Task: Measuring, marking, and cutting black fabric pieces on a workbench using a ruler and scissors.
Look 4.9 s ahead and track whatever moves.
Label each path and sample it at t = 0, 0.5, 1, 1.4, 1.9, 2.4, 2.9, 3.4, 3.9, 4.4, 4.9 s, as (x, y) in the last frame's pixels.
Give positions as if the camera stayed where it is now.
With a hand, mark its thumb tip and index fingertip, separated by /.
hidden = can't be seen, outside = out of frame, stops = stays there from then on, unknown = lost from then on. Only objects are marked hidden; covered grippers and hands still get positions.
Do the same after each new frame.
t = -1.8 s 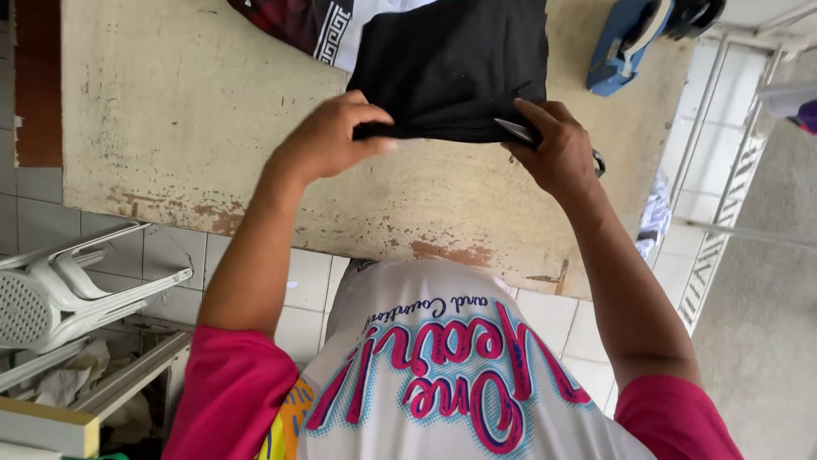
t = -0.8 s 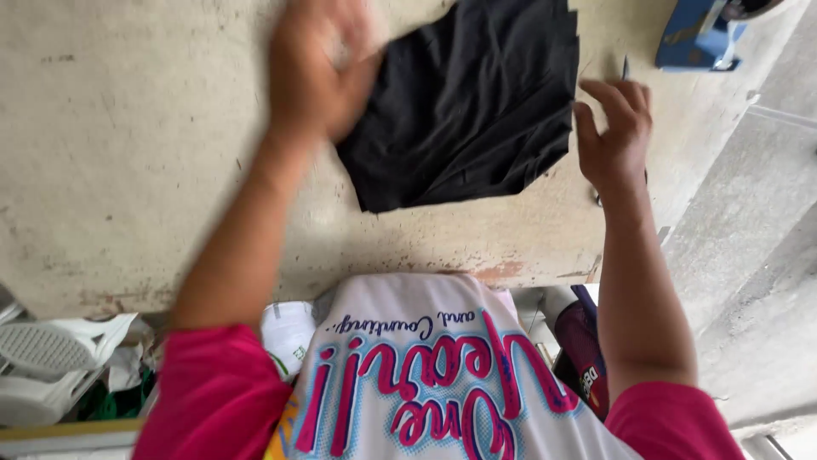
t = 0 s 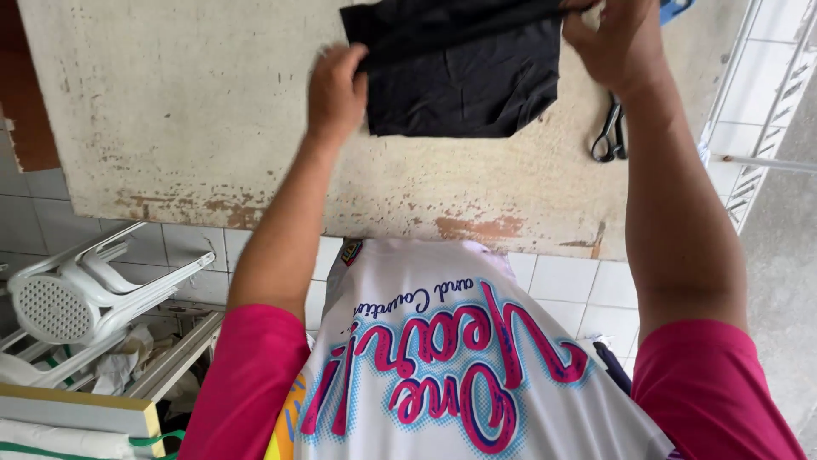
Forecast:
black rectangular fabric piece, slightly larger: (460, 26) (284, 31) (239, 26) (245, 102) (253, 121) (253, 120) (250, 118) (240, 117) (248, 122) (249, 122) (242, 122)
left hand: (356, 73)/(365, 48) outside/(80, 5) (131, 9)/(130, 13) (164, 142)/(169, 140) (173, 146)/(163, 149) (173, 145)/(165, 152) (166, 142)/(159, 151) (152, 137)/(146, 146) stops

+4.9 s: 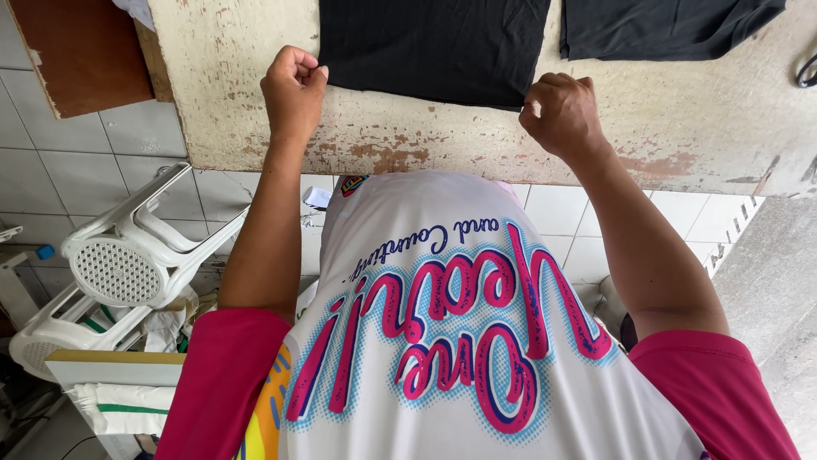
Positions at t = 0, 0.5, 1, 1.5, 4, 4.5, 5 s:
black rectangular fabric piece, slightly larger: (430, 43) (431, 43) (432, 49) (441, 46) outside (395, 39) outside
left hand: (322, 69)/(318, 71) (322, 74)/(318, 73) (326, 77)/(321, 78) (427, 88)/(414, 36) unknown
right hand: (535, 105)/(533, 111) (543, 95)/(539, 99) (528, 111)/(526, 114) (493, 108)/(498, 96) outside (493, 57)/(516, 57) outside

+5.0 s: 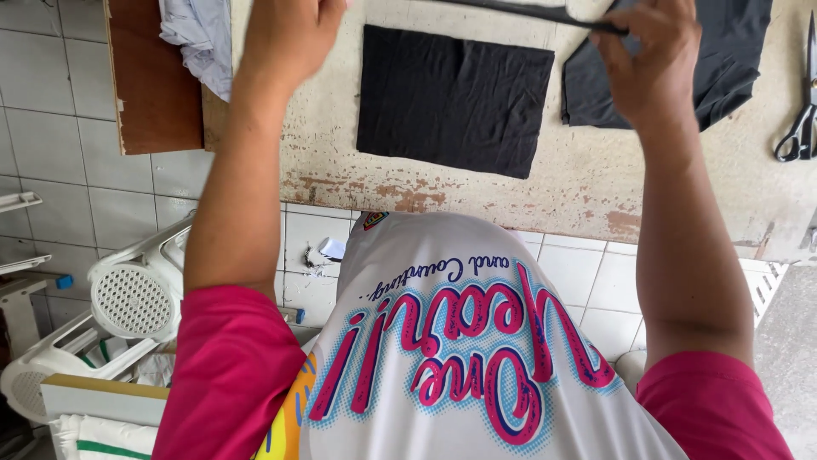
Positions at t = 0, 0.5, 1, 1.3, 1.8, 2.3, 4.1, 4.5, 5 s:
black rectangular fabric piece, slightly larger: (498, 8) (455, 70) (457, 78) (457, 105) (456, 114) (453, 113) (445, 121) stops
black-handled tailor's scissors: hidden hidden hidden hidden hidden hidden (742, 159) (729, 172) (689, 189)
left hand: outside/(321, 16) (380, 112)/(376, 120) (365, 111)/(364, 108) (365, 137)/(368, 138) (365, 143)/(366, 141) (367, 147)/(367, 143) (494, 167)/(481, 129) (520, 188)/(513, 153) (523, 213)/(527, 179)
right hand: (595, 25)/(601, 25) (541, 137)/(532, 125) (558, 121)/(561, 116) (540, 153)/(544, 146) (531, 168)/(545, 157) (531, 168)/(545, 157) (743, 163)/(747, 149) (723, 183)/(735, 177) (667, 213)/(669, 207)

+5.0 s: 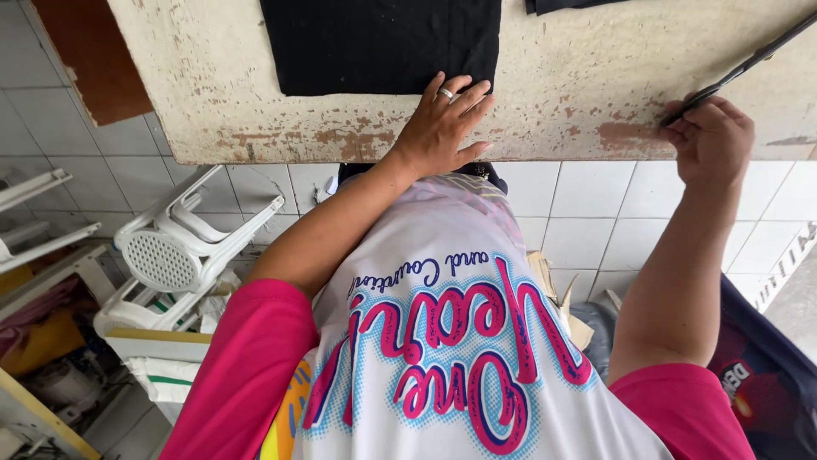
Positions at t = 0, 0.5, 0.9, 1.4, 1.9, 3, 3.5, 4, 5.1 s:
black-handled tailor's scissors: (734, 74) (554, 137) (308, 149) (295, 133) (286, 124) (270, 51) (263, 25) (268, 26) (576, 138)
thin black fabric strip: hidden hidden hidden hidden hidden (287, 54) (288, 50) (284, 44) (480, 200)
left hand: (490, 145)/(492, 100) (297, 91)/(302, 86) (253, 76)/(261, 97) (280, 77)/(279, 97) (282, 83)/(280, 100) (281, 92)/(286, 100) (276, 93)/(284, 100) (274, 110)/(284, 118) (486, 211)/(482, 212)
right hand: (687, 117)/(688, 111) (514, 204)/(522, 192) (309, 191)/(316, 199) (278, 172)/(304, 185) (269, 162)/(291, 182) (255, 79)/(280, 113) (248, 51)/(275, 89) (261, 58)/(274, 91) (549, 183)/(573, 197)

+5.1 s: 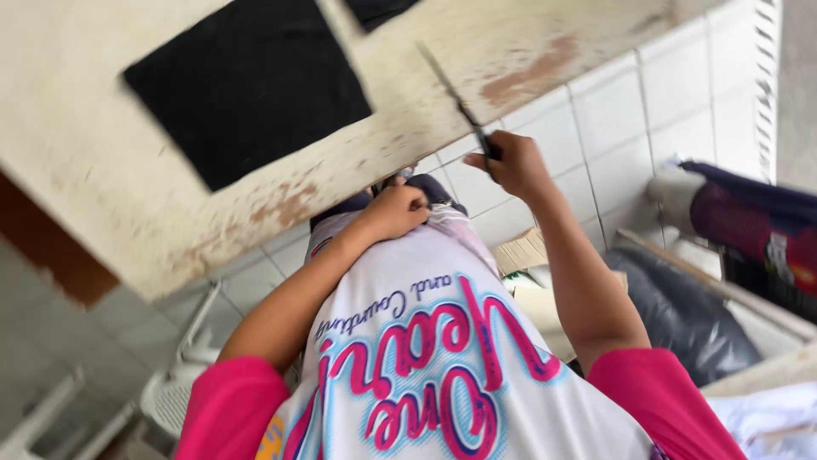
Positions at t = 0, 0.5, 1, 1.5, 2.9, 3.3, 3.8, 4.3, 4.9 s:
black-handled tailor's scissors: (465, 112) (532, 116) (722, 94) (741, 95) (470, 109) (466, 93) (443, 73) (351, 106) (302, 105)
thin black fabric strip: (416, 204) (494, 174) (720, 65) outside hidden hidden hidden hidden hidden
left hand: (425, 211)/(424, 214) (492, 185)/(489, 191) (722, 84)/(707, 87) outside (354, 52)/outside (337, 64)/(273, 21) (268, 83)/(224, 72) (161, 71)/(116, 42) (126, 84)/(131, 83)
right hand: (464, 160)/(494, 162) (539, 162)/(555, 169) (743, 117)/(740, 136) (772, 118)/(767, 136) (482, 144)/(500, 135) (465, 147)/(499, 150) (451, 122)/(483, 113) (349, 155)/(379, 136) (280, 157)/(315, 140)

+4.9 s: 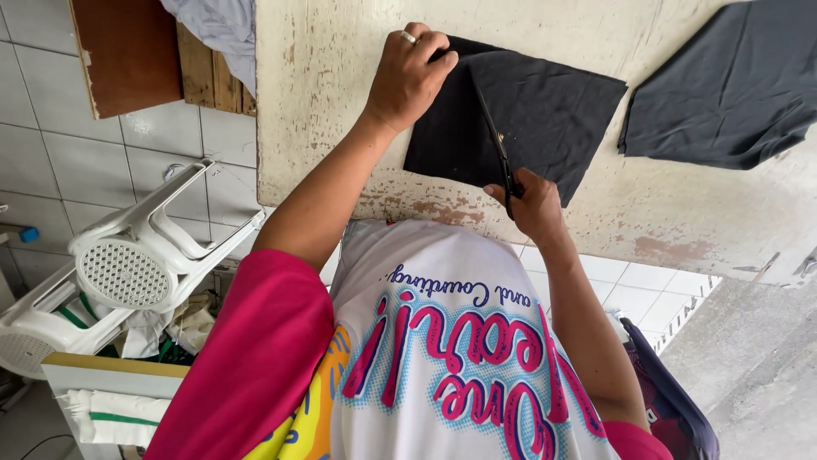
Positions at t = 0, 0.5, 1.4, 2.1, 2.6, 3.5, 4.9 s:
black rectangular fabric piece, slightly larger: (513, 121) (516, 125) (519, 126) (501, 134) (501, 134) (501, 134) hidden
black-handled tailor's scissors: (499, 143) (499, 145) (525, 159) (537, 191) (629, 178) (593, 182) hidden
left hand: (432, 50)/(448, 61) (446, 72)/(454, 87) (454, 95)/(455, 105) (468, 82)/(461, 54) (500, 180)/(516, 125) (510, 325)/(506, 287) (484, 345)/(476, 333)
right hand: (487, 190)/(524, 200) (489, 190)/(527, 199) (508, 201)/(536, 216) (519, 230)/(536, 239) (599, 199)/(606, 224) (539, 224)/(535, 214) (543, 298)/(537, 294)

